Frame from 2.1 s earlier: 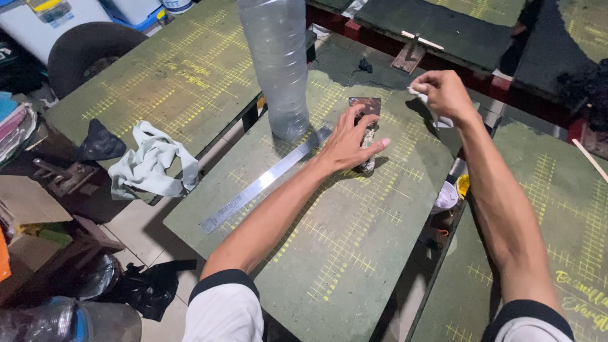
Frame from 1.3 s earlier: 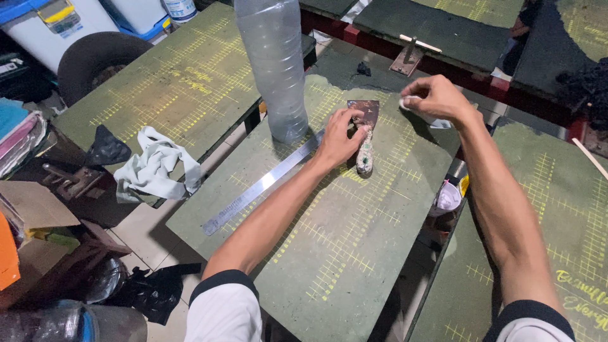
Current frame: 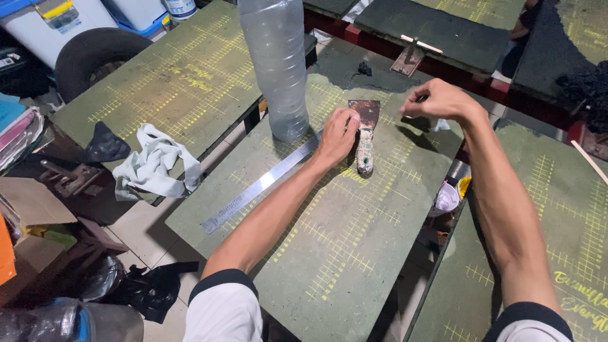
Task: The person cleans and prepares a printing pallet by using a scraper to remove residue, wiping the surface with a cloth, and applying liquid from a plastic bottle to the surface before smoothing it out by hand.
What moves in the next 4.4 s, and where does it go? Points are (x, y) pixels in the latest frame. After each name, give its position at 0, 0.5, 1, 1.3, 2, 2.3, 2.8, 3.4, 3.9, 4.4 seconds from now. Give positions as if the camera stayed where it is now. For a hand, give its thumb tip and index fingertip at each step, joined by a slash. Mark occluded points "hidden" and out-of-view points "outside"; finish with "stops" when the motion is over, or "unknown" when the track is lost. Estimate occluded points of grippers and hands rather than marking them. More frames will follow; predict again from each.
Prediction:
small white cloth strip: (438, 124) (425, 125) (410, 125) (404, 123) (363, 163) (359, 166) (348, 176) (371, 136) (417, 100) (409, 108)
left hand: (357, 118)/(358, 125) (359, 117)/(357, 122) (350, 103)/(361, 105) (352, 90)/(368, 96) (323, 130)/(336, 129) (320, 129)/(336, 129) (322, 132)/(319, 134) (256, 107)/(252, 124) (254, 111)/(238, 127) (232, 121)/(240, 126)
right hand: (404, 114)/(406, 114) (402, 123)/(403, 123) (381, 113)/(380, 113) (378, 98)/(375, 98) (335, 136)/(334, 139) (331, 140)/(330, 143) (329, 141)/(322, 140) (357, 99)/(344, 99) (407, 57)/(410, 64) (395, 76)/(407, 78)

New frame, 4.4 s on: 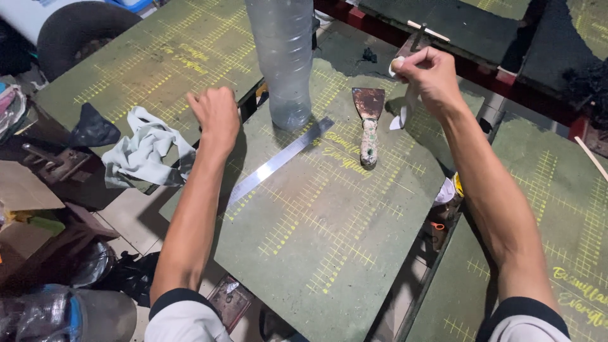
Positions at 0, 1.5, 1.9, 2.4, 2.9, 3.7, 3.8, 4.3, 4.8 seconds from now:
small white cloth strip: (407, 100) hidden (383, 114) (425, 86) (434, 86) (391, 88) (388, 90) (392, 81) (489, 61)
left hand: (220, 108)/(228, 113) (328, 137)/(330, 135) (343, 126)/(345, 128) (253, 119)/(249, 139) (236, 118)/(202, 119) (388, 63)/(389, 70) (389, 62)/(387, 72) (372, 80)/(373, 71) (400, 127)/(401, 111)
right hand: (393, 64)/(405, 67) (353, 125)/(349, 120) (371, 99)/(368, 89) (430, 55)/(421, 65) (440, 55)/(446, 47) (397, 58)/(400, 76) (395, 57)/(396, 80) (400, 57)/(402, 58) (484, 45)/(487, 51)

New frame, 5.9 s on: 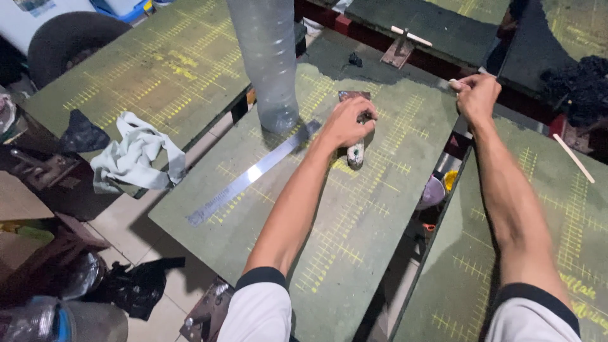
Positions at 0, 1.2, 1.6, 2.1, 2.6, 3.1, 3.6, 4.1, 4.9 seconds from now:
small white cloth strip: (456, 85) (468, 84) (449, 95) hidden hidden hidden (358, 100) (333, 95) (351, 94)
metal scraper with paint-crusted handle: (355, 148) (355, 148) (355, 148) (355, 148) (355, 148) (355, 148) (355, 148) (360, 134) (423, 78)
left hand: (371, 123)/(375, 118) (376, 127)/(374, 122) (378, 124)/(375, 121) (381, 120)/(380, 115) (383, 117)/(383, 110) (377, 114)/(377, 101) (361, 89)/(353, 72) (322, 82)/(332, 91) (350, 93)/(356, 86)
right hand: (453, 79)/(454, 85) (471, 70)/(468, 71) (445, 90)/(448, 86) (394, 88)/(397, 84) (386, 80)/(387, 80) (403, 78)/(407, 78) (347, 95)/(349, 90) (372, 131)/(349, 128) (426, 77)/(427, 73)

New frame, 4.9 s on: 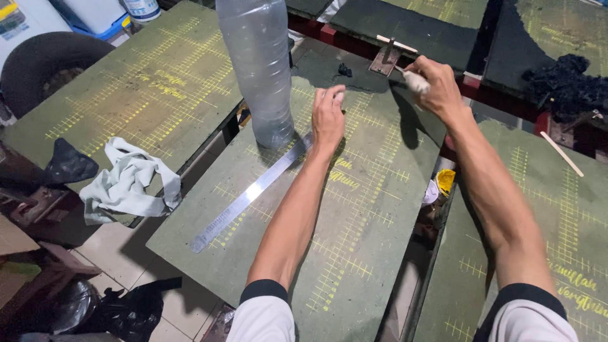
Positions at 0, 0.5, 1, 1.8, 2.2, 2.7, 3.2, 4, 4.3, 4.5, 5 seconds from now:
small white cloth strip: (339, 98) (348, 106) (342, 115) (342, 112) (342, 109) (336, 105) (329, 100) (329, 100) (346, 105) stops
metal scraper with paint-crusted handle: (410, 79) (396, 111) (399, 114) (410, 106) (405, 102) (405, 104) (404, 98) (404, 100) (407, 100) (405, 98) (400, 96)
left hand: (338, 96)/(344, 89) (354, 109)/(351, 103) (334, 91)/(341, 89) (344, 112)/(338, 113) (348, 109)/(345, 107) (360, 110)/(358, 99) (372, 121)/(369, 110) (365, 109)/(362, 101) (352, 108)/(345, 107) (349, 110)/(342, 107) (346, 107)/(339, 108)
right hand: (410, 77)/(411, 73) (390, 110)/(383, 103) (398, 117)/(391, 104) (396, 106)/(386, 96) (399, 100)/(386, 94) (406, 108)/(387, 97) (403, 103)/(388, 91) (405, 102)/(392, 93) (409, 107)/(394, 94) (401, 96)/(392, 91) (403, 94)/(388, 90)

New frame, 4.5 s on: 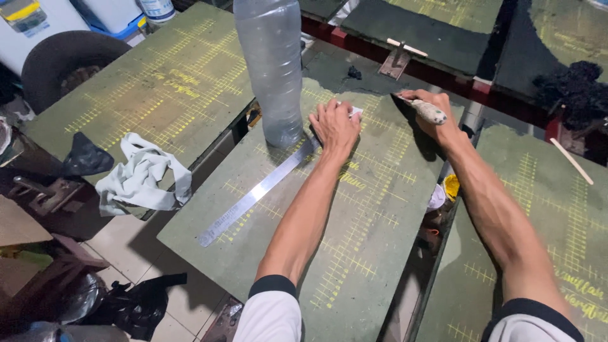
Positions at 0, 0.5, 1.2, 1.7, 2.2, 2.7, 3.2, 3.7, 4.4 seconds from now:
metal scraper with paint-crusted handle: (417, 106) (415, 104) (416, 103) (409, 106) (403, 109) (404, 106) (394, 114) (392, 111) (430, 84)
right hand: (412, 102)/(402, 98) (413, 101)/(398, 96) (405, 99)/(399, 95) (404, 103)/(390, 98) (400, 108)/(383, 99) (389, 97)/(384, 92) (384, 108)/(375, 104) (389, 107)/(377, 101) (410, 71)/(407, 72)

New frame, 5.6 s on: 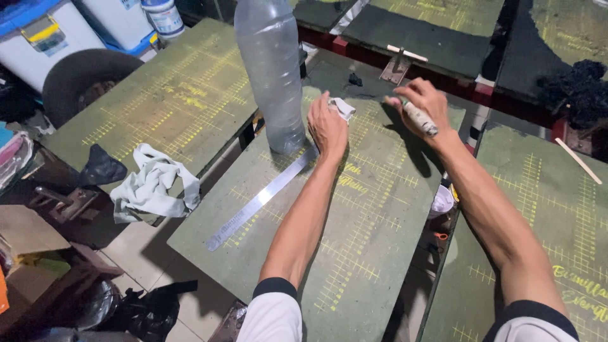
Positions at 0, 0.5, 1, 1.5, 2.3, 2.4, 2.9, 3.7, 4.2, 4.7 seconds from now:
small white cloth strip: (343, 108) (342, 109) (342, 108) (341, 111) (341, 110) (340, 110) (334, 112) (334, 112) (332, 115) (345, 114)
metal scraper with paint-crusted handle: (409, 110) (396, 129) (397, 125) (391, 129) (395, 132) (393, 131) (393, 134) (388, 129) (395, 131) (405, 130)
left hand: (331, 114)/(329, 94) (349, 122)/(349, 108) (346, 118)/(345, 104) (349, 120)/(338, 110) (348, 123)/(349, 111) (348, 123)/(351, 111) (352, 125)/(353, 112) (352, 126)/(352, 112) (351, 121)/(351, 106) (348, 126)/(347, 118)
right hand: (391, 98)/(396, 94) (381, 126)/(375, 122) (387, 120)/(382, 116) (380, 120)/(373, 120) (379, 126)/(376, 126) (379, 124)/(374, 122) (377, 126)/(374, 123) (376, 121)/(375, 118) (380, 116)/(378, 109) (388, 111)/(389, 105)

